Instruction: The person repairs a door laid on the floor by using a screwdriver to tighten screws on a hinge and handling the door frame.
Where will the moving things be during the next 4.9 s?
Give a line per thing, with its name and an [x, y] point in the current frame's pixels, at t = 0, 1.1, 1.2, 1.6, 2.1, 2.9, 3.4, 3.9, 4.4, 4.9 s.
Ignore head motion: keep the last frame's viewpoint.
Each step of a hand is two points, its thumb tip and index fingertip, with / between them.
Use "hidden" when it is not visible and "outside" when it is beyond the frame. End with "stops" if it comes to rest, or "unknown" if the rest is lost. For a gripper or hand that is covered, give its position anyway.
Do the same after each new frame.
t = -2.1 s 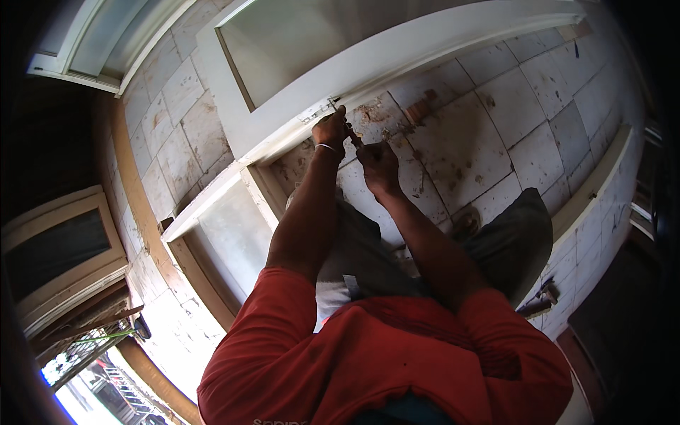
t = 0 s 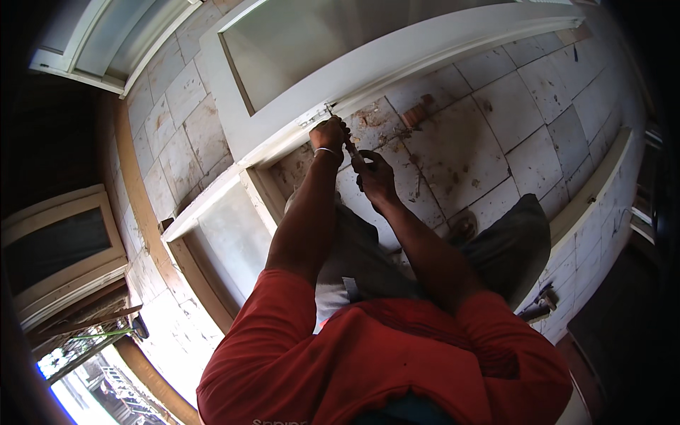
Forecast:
red-handled screwdriver: [353, 152] [351, 144] [352, 145] [368, 139] [368, 139] [368, 141] [366, 140] [367, 138] [357, 140] [344, 143]
left hand: [337, 116]/[340, 120] [340, 116]/[342, 121] [338, 113]/[340, 119] [334, 104]/[338, 106] [324, 107]/[335, 105] [324, 107]/[334, 105] [326, 106]/[334, 106] [328, 107]/[336, 107] [336, 115]/[339, 115] [320, 128]/[328, 128]
right hand: [354, 160]/[358, 157] [353, 154]/[362, 148] [356, 152]/[358, 150] [374, 150]/[376, 150] [374, 150]/[375, 148] [375, 152]/[376, 150] [372, 151]/[374, 150] [373, 150]/[374, 149] [366, 155]/[366, 152] [349, 156]/[352, 153]

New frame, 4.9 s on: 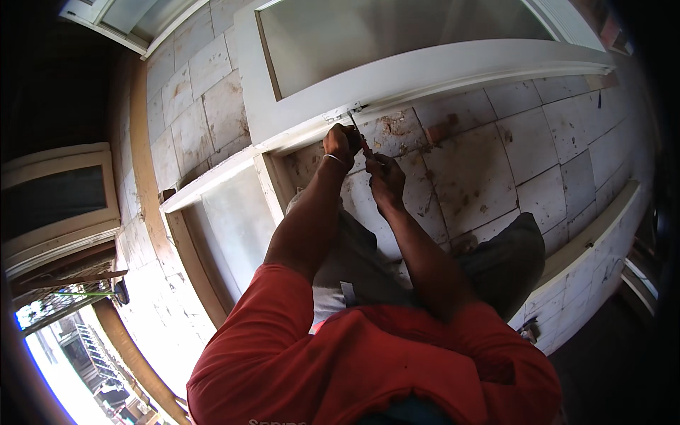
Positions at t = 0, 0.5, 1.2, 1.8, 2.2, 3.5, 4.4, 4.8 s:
left hand: [344, 127]/[352, 129] [352, 124]/[361, 124] [349, 127]/[357, 122] [350, 121]/[357, 121] [353, 121]/[360, 121] stops
right hand: [369, 161]/[372, 158] [368, 161]/[374, 153] [367, 151]/[368, 146] [364, 153]/[361, 147] [366, 154]/[370, 150] [366, 158]/[371, 159] stops

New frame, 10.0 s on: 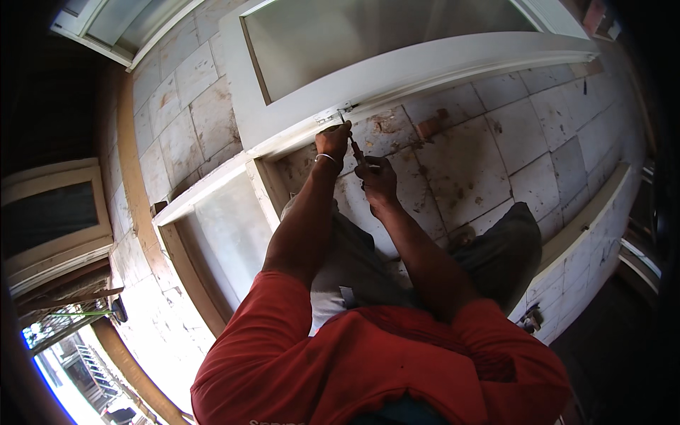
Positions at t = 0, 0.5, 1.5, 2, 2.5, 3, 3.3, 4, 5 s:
red-handled screwdriver: [356, 149] [355, 150] [355, 150] [352, 149] [383, 150] [380, 143] [378, 136] [379, 124] [370, 148]
left hand: [346, 125]/[348, 128] [347, 126]/[348, 129] [345, 117]/[346, 124] [334, 116]/[343, 119] [337, 117]/[339, 119] [330, 114]/[335, 115] [329, 113]/[334, 115] [320, 114]/[324, 116] [326, 124]/[329, 127]
right hand: [357, 164]/[364, 159] [366, 163]/[360, 167] [362, 164]/[359, 161] [371, 159]/[364, 164] [395, 168]/[388, 169] [393, 159]/[387, 160] [391, 153]/[384, 154] [391, 139]/[384, 142] [380, 163]/[374, 165]

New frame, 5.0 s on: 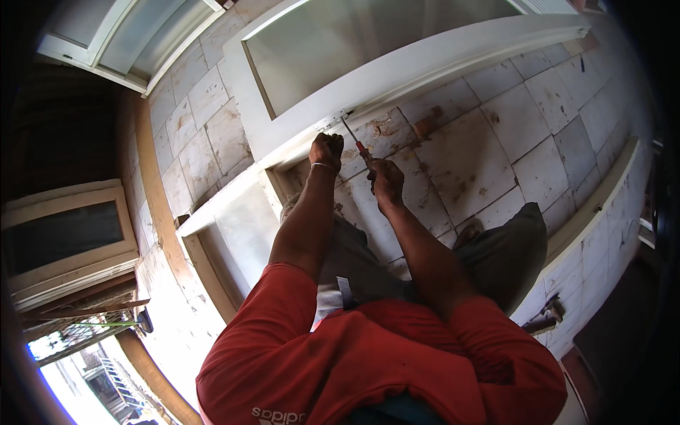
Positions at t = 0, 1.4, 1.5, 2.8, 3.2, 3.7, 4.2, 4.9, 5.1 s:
red-handled screwdriver: [362, 150] [343, 153] [342, 153] [345, 152] [339, 154] [339, 154] [339, 154] [339, 153] [344, 151]
left hand: [322, 133]/[326, 135] [329, 126]/[335, 130] [329, 126]/[335, 130] [329, 129]/[330, 131] [329, 130]/[330, 133] [330, 131]/[332, 138] [329, 133]/[333, 132] [331, 134]/[337, 135] [333, 135]/[340, 132]
right hand: [373, 163]/[369, 165] [346, 163]/[351, 162] [346, 162]/[351, 160] [347, 159]/[347, 158] [334, 163]/[342, 152] [349, 156]/[348, 155] [345, 160]/[343, 158] [343, 168]/[346, 160] [344, 167]/[353, 158]

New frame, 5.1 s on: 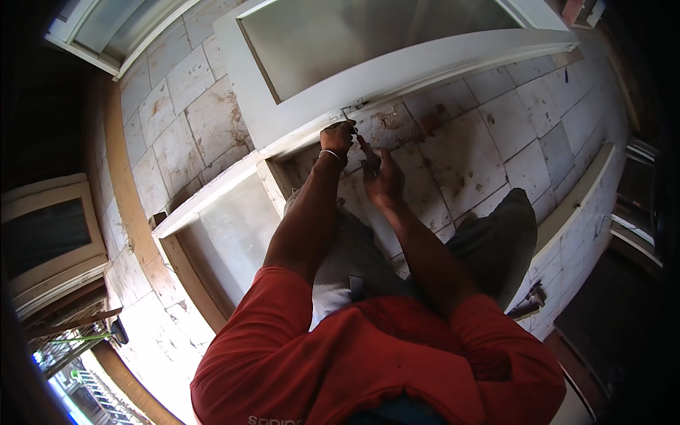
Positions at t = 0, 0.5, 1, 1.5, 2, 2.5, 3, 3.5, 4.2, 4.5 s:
right hand: [367, 160]/[376, 151] [378, 155]/[378, 154] [376, 159]/[368, 159] [369, 158]/[378, 150] [379, 157]/[376, 160] [377, 156]/[385, 151] [377, 156]/[380, 153] [382, 156]/[371, 154] [382, 158]/[376, 161] [371, 157]/[376, 153]

